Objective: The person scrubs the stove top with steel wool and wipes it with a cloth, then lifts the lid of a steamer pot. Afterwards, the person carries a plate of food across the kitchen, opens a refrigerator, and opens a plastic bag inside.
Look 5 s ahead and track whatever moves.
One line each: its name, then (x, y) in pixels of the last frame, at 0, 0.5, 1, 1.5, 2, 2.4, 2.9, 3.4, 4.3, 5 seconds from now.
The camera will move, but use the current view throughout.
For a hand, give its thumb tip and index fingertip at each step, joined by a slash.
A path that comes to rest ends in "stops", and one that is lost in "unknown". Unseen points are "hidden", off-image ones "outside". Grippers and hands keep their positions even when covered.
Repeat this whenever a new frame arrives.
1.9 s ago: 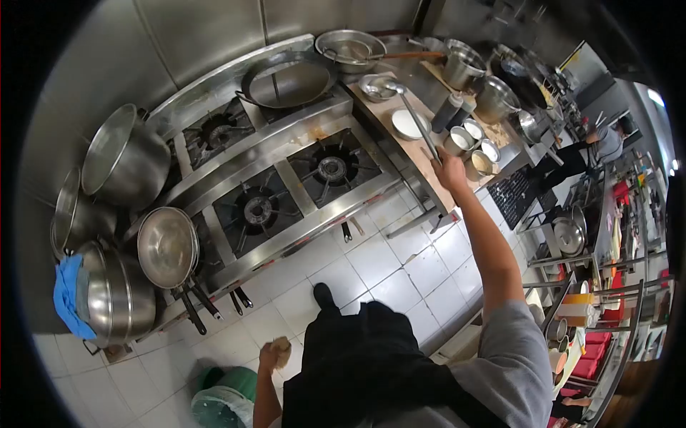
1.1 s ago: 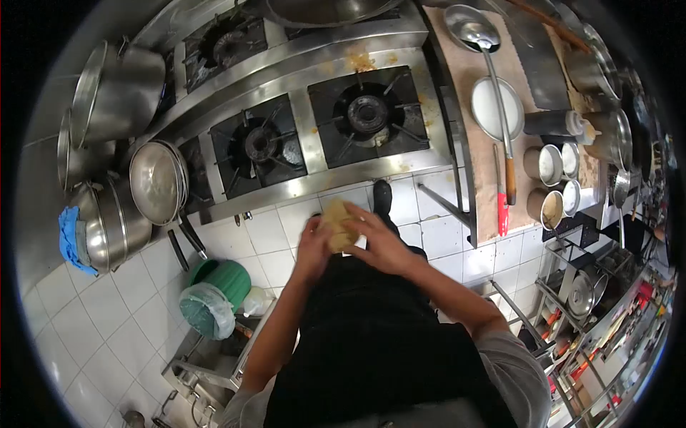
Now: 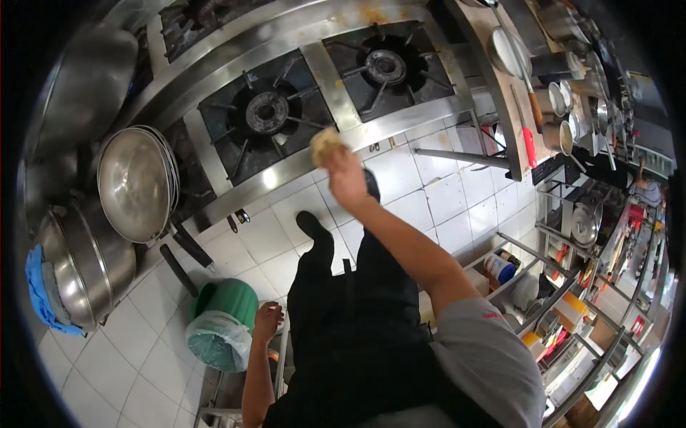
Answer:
tan cloth: (326, 146) (355, 189) (287, 423) outside outside outside outside (319, 382) (278, 258) (314, 254)
grey steel wool scourer: hidden hidden hidden outside (227, 426) outside outside (324, 258) (285, 41) (372, 8)
left hand: (277, 308)/(278, 307) (302, 332)/(308, 327) (282, 426)/(278, 422) outside outside outside outside (316, 377)/(310, 361) (277, 236)/(273, 230) (308, 233)/(304, 230)
right hand: (332, 169)/(326, 156) (360, 192)/(353, 184) (258, 427)/(255, 424) (227, 426)/outside (226, 425)/(224, 423) outside outside (335, 270)/(328, 242) (297, 41)/(293, 38) (396, 2)/outside

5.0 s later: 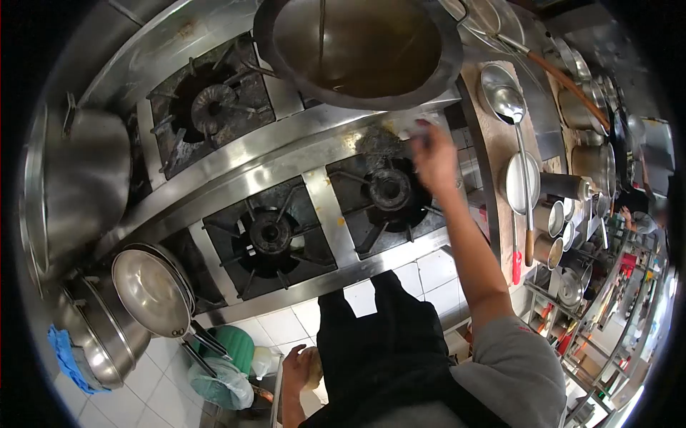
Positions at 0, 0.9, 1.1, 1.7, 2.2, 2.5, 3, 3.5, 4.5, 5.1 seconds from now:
tan cloth: (313, 368) (306, 372) (310, 373) (310, 367) (308, 367) (321, 362) (317, 372) (317, 372) (305, 378) (309, 384)
grey steel wool scourer: (384, 144) (356, 141) (425, 122) (403, 131) (411, 128) (394, 132) (401, 134) (403, 137) (356, 145) (383, 112)
left hand: (309, 353)/(305, 347) (305, 357)/(301, 352) (309, 358)/(305, 353) (310, 351)/(307, 348) (305, 352)/(306, 350) (315, 349)/(314, 344) (309, 359)/(308, 356) (311, 359)/(310, 356) (298, 364)/(297, 361) (305, 368)/(303, 365)
right hand: (411, 140)/(418, 127) (370, 151)/(361, 140) (431, 130)/(427, 119) (413, 138)/(409, 126) (413, 128)/(411, 124) (392, 130)/(393, 126) (402, 125)/(405, 122) (410, 141)/(400, 130) (366, 154)/(358, 137) (391, 122)/(379, 105)

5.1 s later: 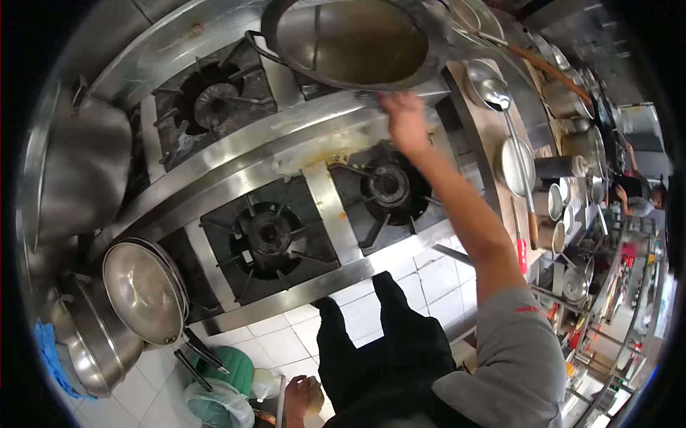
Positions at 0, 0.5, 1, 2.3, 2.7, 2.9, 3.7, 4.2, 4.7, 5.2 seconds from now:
tan cloth: (314, 397) (318, 396) (315, 403) (309, 408) (316, 416) (318, 413) (318, 417) (319, 409) (327, 408) (333, 409)
grey steel wool scourer: (379, 101) (432, 90) (369, 101) (343, 125) (345, 127) (357, 122) (435, 111) (457, 182) (443, 158) (444, 144)
left hand: (310, 380)/(307, 376) (312, 380)/(310, 377) (311, 388)/(312, 387) (306, 392)/(305, 391) (315, 406)/(313, 401) (313, 396)/(314, 395) (315, 402)/(315, 400) (314, 393)/(315, 392) (323, 396)/(324, 394) (327, 395)/(329, 394)
right hand: (387, 110)/(375, 95) (427, 99)/(422, 91) (374, 111)/(368, 100) (344, 132)/(354, 125) (348, 124)/(356, 121) (350, 125)/(357, 118) (438, 113)/(441, 104) (463, 194)/(456, 178) (452, 167)/(442, 157) (449, 152)/(442, 143)

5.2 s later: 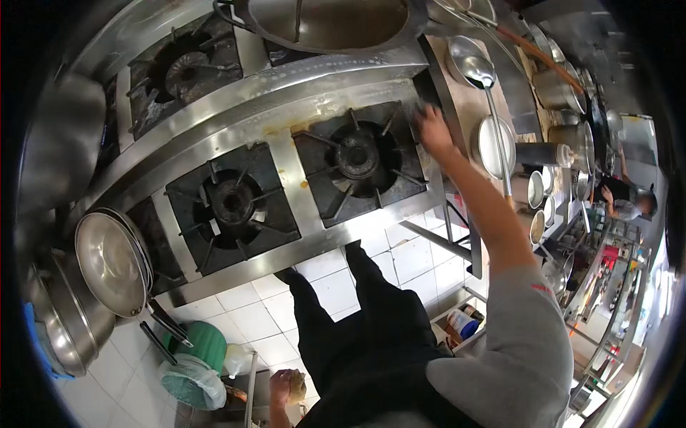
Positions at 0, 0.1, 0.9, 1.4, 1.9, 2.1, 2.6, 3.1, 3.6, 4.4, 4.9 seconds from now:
tan cloth: (296, 387) (294, 386) (290, 386) (303, 387) (297, 387) (284, 385) (249, 388) (251, 386) (251, 389) (251, 395) (259, 397)
grey steel wool scourer: (419, 118) (411, 86) (430, 159) (422, 121) (428, 147) (438, 180) (330, 241) (329, 229) (304, 200) (284, 184) (277, 154)
left hand: (290, 372)/(292, 372) (291, 372)/(290, 371) (286, 372)/(285, 370) (299, 372)/(300, 372) (293, 370)/(294, 371) (278, 369)/(280, 369) (247, 373)/(249, 376) (245, 371)/(249, 373) (244, 378)/(248, 379) (244, 382)/(249, 382) (254, 383)/(257, 383)
right hand: (423, 127)/(417, 117) (415, 102)/(409, 91) (433, 172)/(429, 162) (427, 137)/(419, 125) (433, 157)/(424, 144) (442, 193)/(436, 181) (336, 257)/(331, 245) (330, 244)/(321, 227) (304, 217)/(310, 210) (289, 194)/(280, 181) (285, 170)/(279, 157)

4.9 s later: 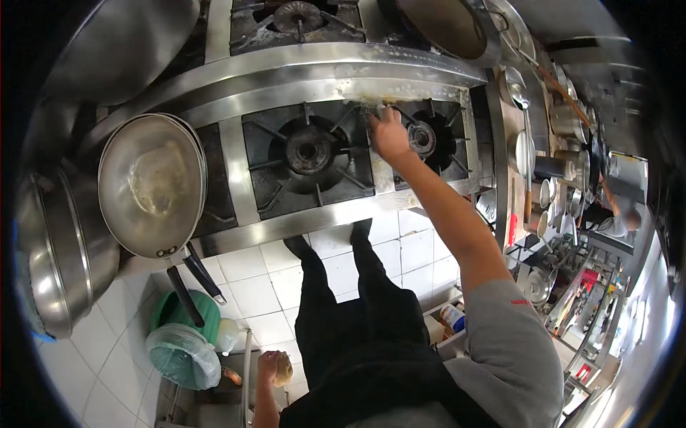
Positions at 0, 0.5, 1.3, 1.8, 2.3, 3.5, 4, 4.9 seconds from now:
tan cloth: (283, 369) (286, 366) (286, 365) (288, 359) (324, 353) (309, 349) (321, 348) (337, 350)
grey steel wool scourer: (374, 116) (376, 124) (380, 115) (324, 91) (322, 92) (417, 61) (482, 75) (479, 72)
left hand: (280, 353)/(281, 353) (281, 348)/(284, 350) (280, 346)/(282, 347) (280, 342)/(282, 343) (315, 341)/(316, 341) (303, 335)/(303, 335) (316, 330)/(317, 332) (334, 336)/(335, 332)
right hand: (378, 130)/(373, 119) (377, 133)/(380, 128) (384, 126)/(387, 123) (331, 101)/(327, 93) (335, 98)/(334, 95) (427, 75)/(424, 65) (490, 84)/(489, 75) (482, 75)/(481, 72)

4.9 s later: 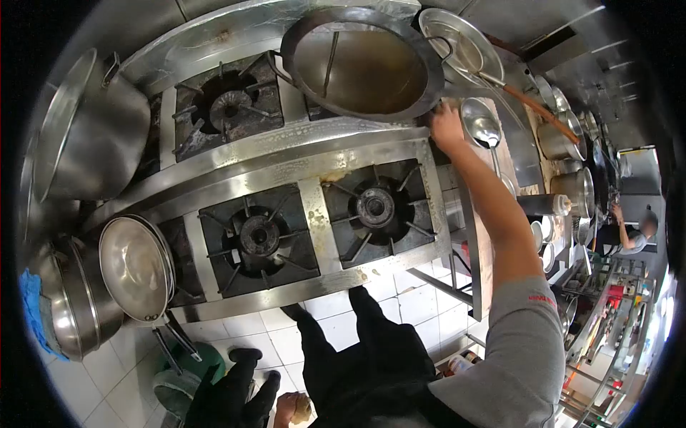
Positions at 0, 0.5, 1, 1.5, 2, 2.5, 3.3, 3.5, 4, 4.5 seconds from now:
tan cloth: (302, 409) (296, 409) (310, 422) (334, 419) (370, 416) outside outside outside outside (359, 423)
grey steel wool scourer: (432, 117) (419, 124) (343, 148) (304, 150) (296, 317) (303, 426) outside outside hidden hidden
left hand: (300, 397)/(302, 393) (293, 393)/(294, 395) (306, 408)/(303, 411) (332, 411)/(327, 411) (360, 412)/(360, 413) outside outside outside outside outside
right hand: (433, 121)/(433, 116) (421, 133)/(421, 126) (365, 145)/(367, 142) (314, 157)/(319, 146) (312, 232)/(307, 227) outside outside outside outside (358, 422)/(354, 413)

